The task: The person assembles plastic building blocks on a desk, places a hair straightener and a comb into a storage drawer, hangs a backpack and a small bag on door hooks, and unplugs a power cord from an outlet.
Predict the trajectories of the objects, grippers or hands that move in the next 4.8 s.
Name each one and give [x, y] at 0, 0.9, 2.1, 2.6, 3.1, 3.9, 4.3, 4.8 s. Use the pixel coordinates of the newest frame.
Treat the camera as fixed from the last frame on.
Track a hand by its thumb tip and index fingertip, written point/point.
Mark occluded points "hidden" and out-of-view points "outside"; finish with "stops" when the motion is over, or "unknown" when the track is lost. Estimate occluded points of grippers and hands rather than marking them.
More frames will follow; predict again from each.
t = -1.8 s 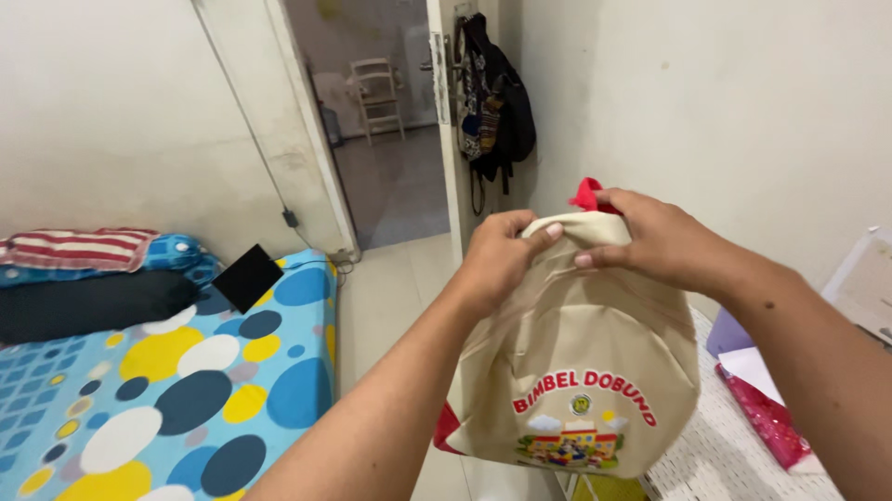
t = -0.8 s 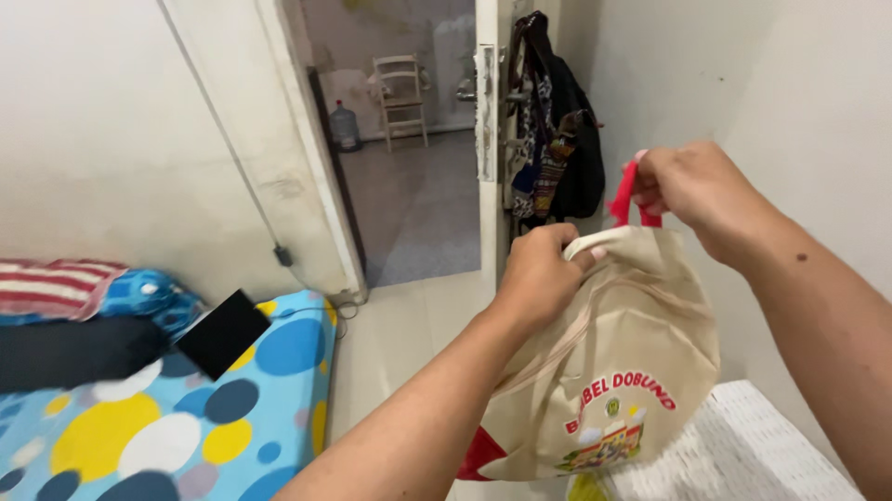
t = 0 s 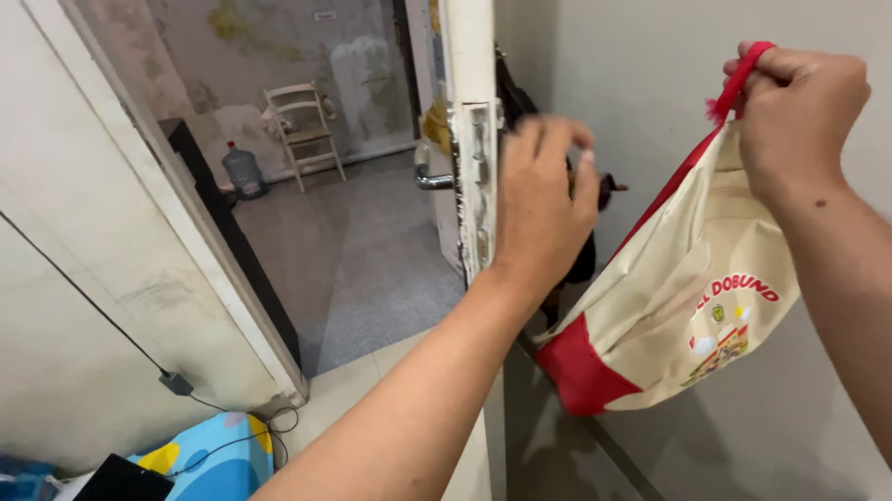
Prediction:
beige and red backpack: [676, 285] [624, 214] [604, 214] [610, 199] [604, 203] stops
white door with metal handle: [477, 209] [531, 150] [554, 133] [549, 135] [563, 125] [486, 182] [446, 204] [428, 230]
left hand: [587, 160]/[582, 142] [529, 94]/[496, 65] [504, 91]/[483, 65] [488, 86]/[473, 74] [498, 68]/[483, 55] [443, 136]/[443, 117] [439, 201]/[421, 164] [455, 215]/[439, 173]
right hand: [756, 68]/[735, 58] [570, 20]/[566, 15] [554, 48]/[554, 40] [550, 78]/[554, 40] [581, 90]/[582, 63] [535, 149]/[529, 139] [514, 184]/[515, 166] [503, 240]/[513, 207]

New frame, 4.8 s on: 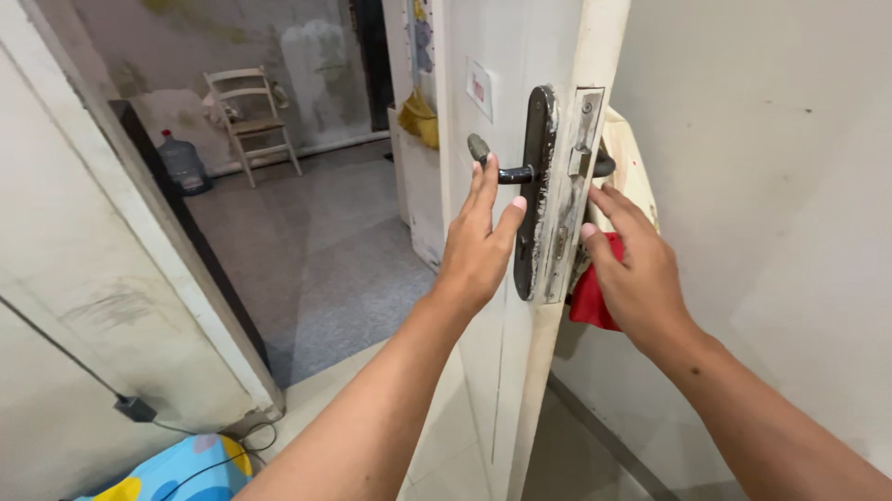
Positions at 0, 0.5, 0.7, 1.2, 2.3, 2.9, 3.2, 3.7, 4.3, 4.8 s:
black power cord: [63, 351] [63, 351] [63, 351] [63, 351] [63, 351] [63, 351] [63, 351] [63, 351] outside outside
left hand: [520, 202]/[488, 155] [527, 205]/[497, 158] [508, 206]/[488, 164] [356, 300]/[343, 269] outside outside outside outside outside outside
right hand: [590, 228]/[593, 188] [577, 245]/[582, 192] [531, 272]/[520, 219] [406, 355]/[387, 286] outside outside outside outside outside outside

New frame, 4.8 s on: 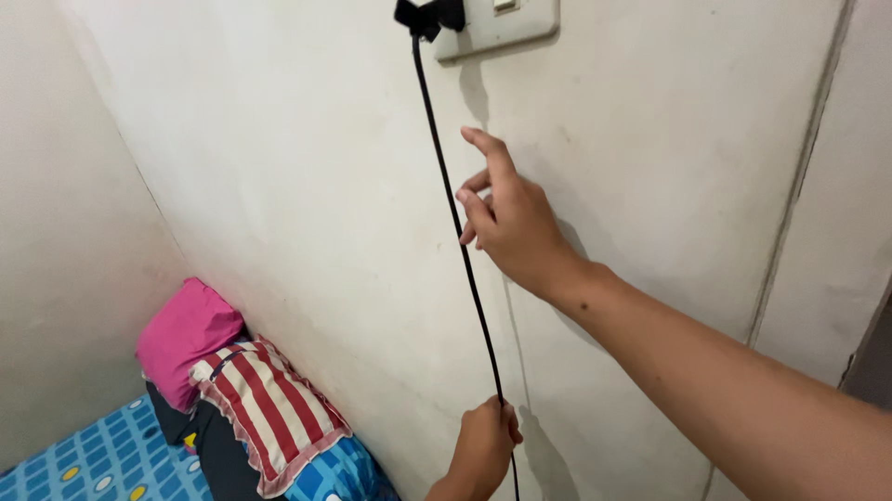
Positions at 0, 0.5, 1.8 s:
black power cord: [470, 271] [426, 252] [434, 232]
left hand: [505, 410]/[509, 431] [487, 415]/[497, 438] [484, 376]/[493, 399]
right hand: [462, 198]/[465, 135] [421, 75]/[423, 11] [403, 32]/[409, 24]

